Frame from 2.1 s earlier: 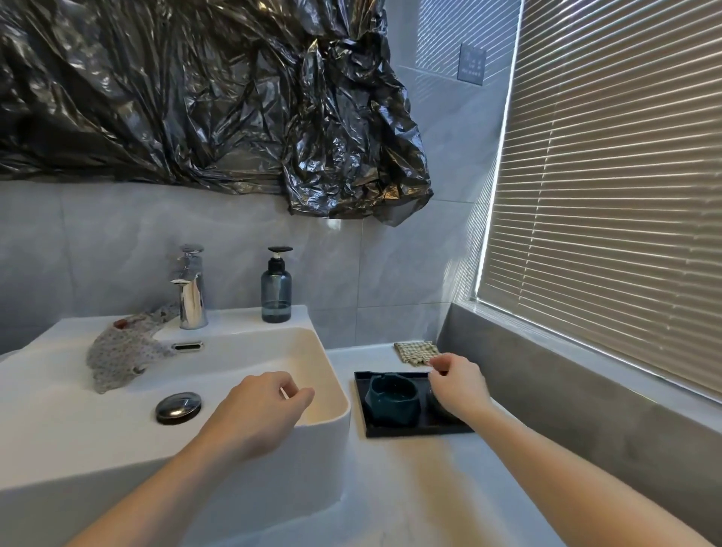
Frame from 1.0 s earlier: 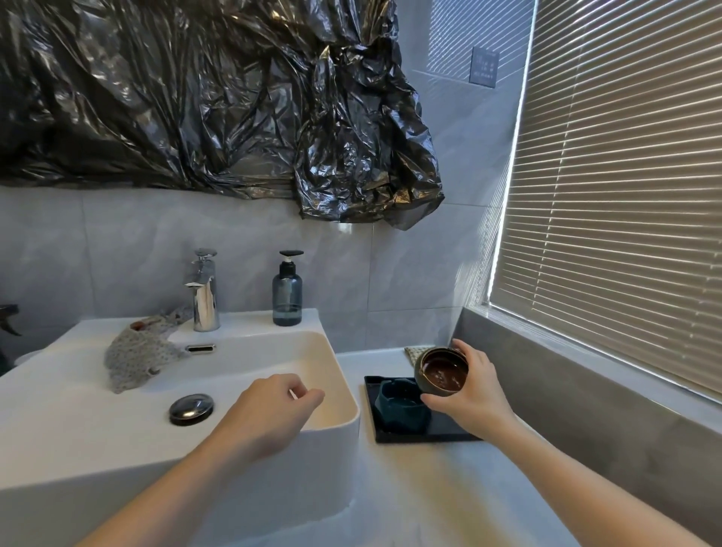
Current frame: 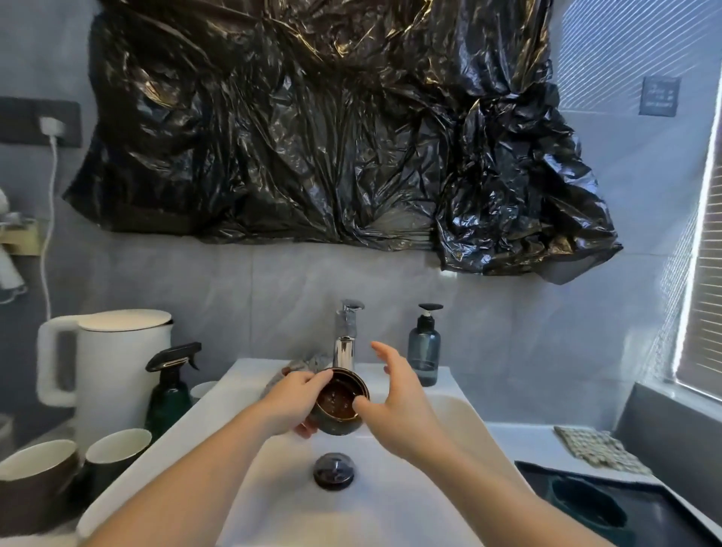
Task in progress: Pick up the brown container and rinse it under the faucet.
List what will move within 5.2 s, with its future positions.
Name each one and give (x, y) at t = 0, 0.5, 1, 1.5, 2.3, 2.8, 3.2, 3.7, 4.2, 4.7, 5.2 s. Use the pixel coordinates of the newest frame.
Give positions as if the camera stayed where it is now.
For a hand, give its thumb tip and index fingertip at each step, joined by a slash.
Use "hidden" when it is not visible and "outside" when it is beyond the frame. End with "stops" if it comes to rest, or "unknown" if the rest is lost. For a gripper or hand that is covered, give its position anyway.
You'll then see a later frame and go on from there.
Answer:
small brown ceramic bowl: (338, 401) (340, 404) (342, 401) (342, 401) (342, 423) (342, 426) (340, 424) (341, 422) (341, 422) (342, 418) (343, 412)
left hand: (329, 369)/(330, 392) (329, 375)/(330, 396) (328, 371)/(332, 394) (326, 371)/(331, 396) (320, 391)/(321, 430) (318, 399)/(321, 425) (308, 399)/(313, 423) (310, 398)/(313, 424) (311, 402)/(317, 426) (316, 395)/(325, 402) (316, 395)/(323, 386)
right hand: (355, 398)/(370, 340) (359, 307)/(356, 297) (353, 300)/(354, 294) (369, 307)/(371, 287) (365, 408)/(353, 414) (368, 409)/(357, 426) (365, 405)/(351, 421) (369, 406)/(355, 421) (368, 407)/(355, 425) (369, 400)/(353, 405) (370, 397)/(354, 391)

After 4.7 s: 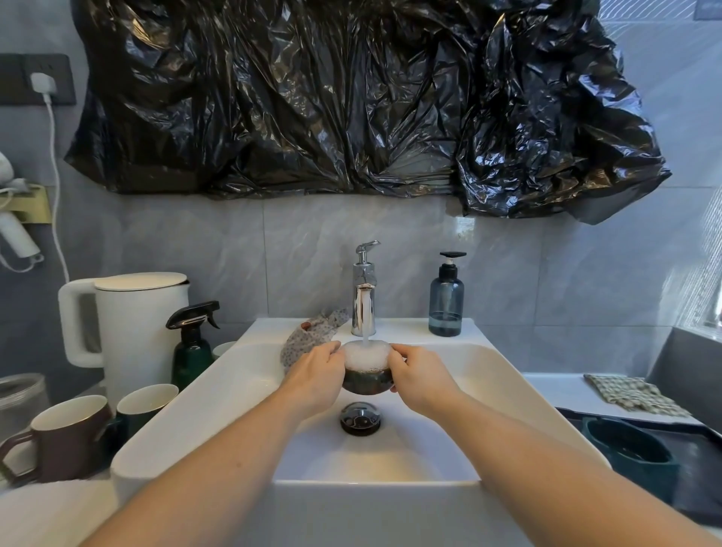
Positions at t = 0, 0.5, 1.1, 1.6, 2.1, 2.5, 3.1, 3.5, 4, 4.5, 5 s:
left hand: (338, 346)/(348, 354) (338, 347)/(344, 339) (341, 344)/(348, 328) (340, 341)/(351, 329) (337, 346)/(348, 347) (335, 348)/(348, 354) (335, 346)/(348, 359) (334, 348)/(349, 364) (337, 347)/(345, 342) (338, 349)/(345, 337) (343, 356)/(349, 349)
right hand: (393, 349)/(377, 356) (394, 346)/(377, 341) (391, 353)/(386, 334) (392, 359)/(388, 349) (393, 353)/(383, 353) (390, 348)/(386, 347) (392, 346)/(383, 348) (394, 345)/(383, 346) (397, 344)/(379, 339) (394, 342)/(382, 331) (393, 334)/(391, 326)

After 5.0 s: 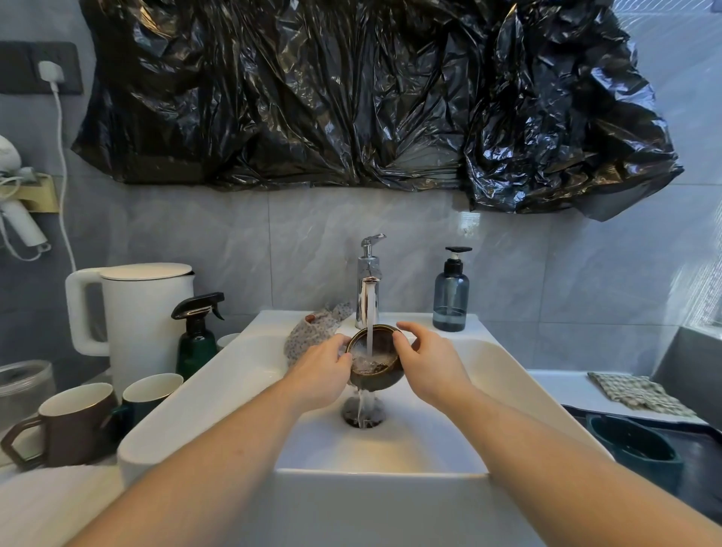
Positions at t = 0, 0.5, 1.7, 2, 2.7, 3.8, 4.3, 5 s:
left hand: (347, 348)/(353, 342) (343, 350)/(358, 360) (338, 344)/(350, 346) (339, 342)/(350, 343) (343, 336)/(352, 323) (353, 341)/(349, 332) (353, 347)/(348, 336) (345, 347)/(343, 338)
right hand: (397, 328)/(395, 319) (396, 329)/(393, 339) (397, 343)/(386, 364) (398, 342)/(386, 356) (395, 341)/(394, 334) (396, 367)/(401, 352) (397, 385)/(403, 356) (392, 352)/(393, 334)

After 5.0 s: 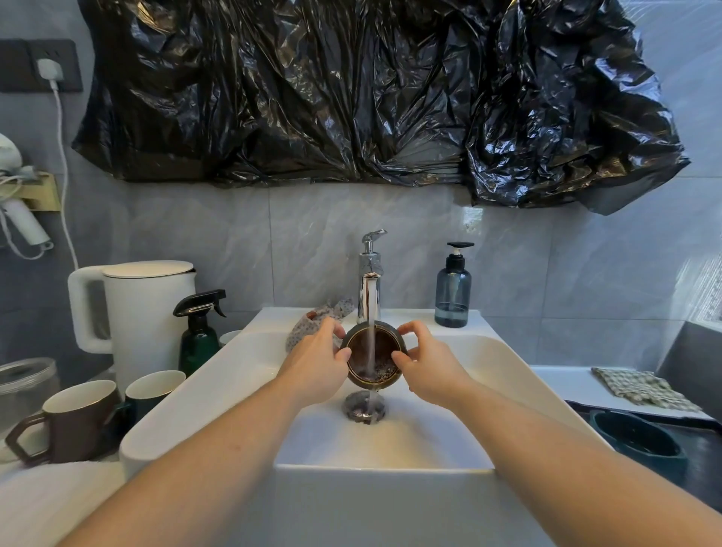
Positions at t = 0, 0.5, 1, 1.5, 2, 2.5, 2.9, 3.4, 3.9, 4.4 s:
left hand: (347, 344)/(345, 335) (336, 330)/(337, 326) (332, 328)/(332, 328) (333, 331)/(335, 337) (344, 333)/(343, 345) (347, 337)/(349, 365) (345, 346)/(351, 367) (345, 348)/(350, 343) (346, 339)/(349, 332) (352, 328)/(351, 324)
right hand: (393, 348)/(395, 330) (391, 333)/(391, 327) (390, 338)/(391, 334) (389, 344)/(386, 349) (392, 351)/(387, 362) (401, 353)/(393, 371) (401, 345)/(395, 365) (396, 342)/(396, 337) (398, 347)/(397, 333) (400, 353)/(394, 340)

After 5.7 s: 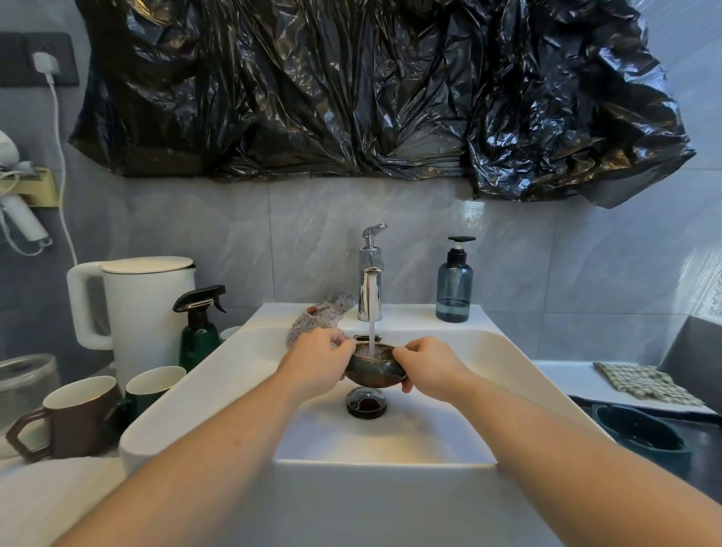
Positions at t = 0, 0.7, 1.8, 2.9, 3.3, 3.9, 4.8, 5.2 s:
left hand: (348, 340)/(353, 357) (353, 349)/(354, 346) (355, 343)/(348, 341) (349, 332)/(357, 340) (346, 334)/(356, 346) (343, 338)/(347, 361) (343, 349)/(340, 374) (345, 349)/(355, 364)
right hand: (397, 346)/(392, 368) (393, 338)/(395, 335) (390, 358)/(387, 353) (394, 331)/(394, 340) (393, 329)/(390, 342) (397, 344)/(386, 368) (395, 351)/(387, 376) (393, 348)/(391, 348)

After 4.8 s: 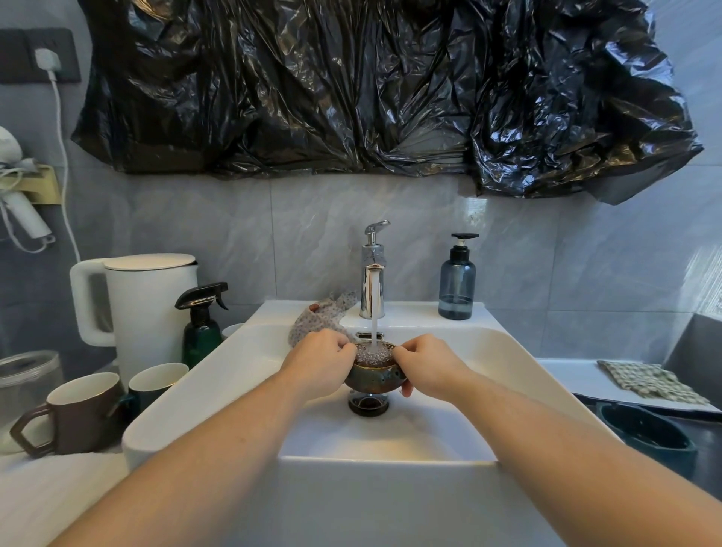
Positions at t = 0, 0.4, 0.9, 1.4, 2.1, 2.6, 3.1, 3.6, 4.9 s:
small brown ceramic bowl: (375, 369) (375, 364) (371, 359) (368, 356) (369, 355) (369, 364) (373, 358) (368, 356) (366, 357)
left hand: (345, 346)/(342, 371) (348, 347)/(357, 361) (352, 352)/(358, 349) (355, 341)/(350, 340) (359, 351)/(349, 340) (362, 347)/(354, 344) (349, 353)/(364, 343) (337, 354)/(357, 342) (342, 335)/(349, 336)
right hand: (398, 348)/(390, 373) (396, 345)/(393, 345) (390, 358)/(391, 347) (379, 355)/(380, 331) (381, 349)/(377, 337) (378, 339)/(378, 348) (389, 348)/(388, 346) (383, 338)/(378, 346) (375, 370)/(374, 367)

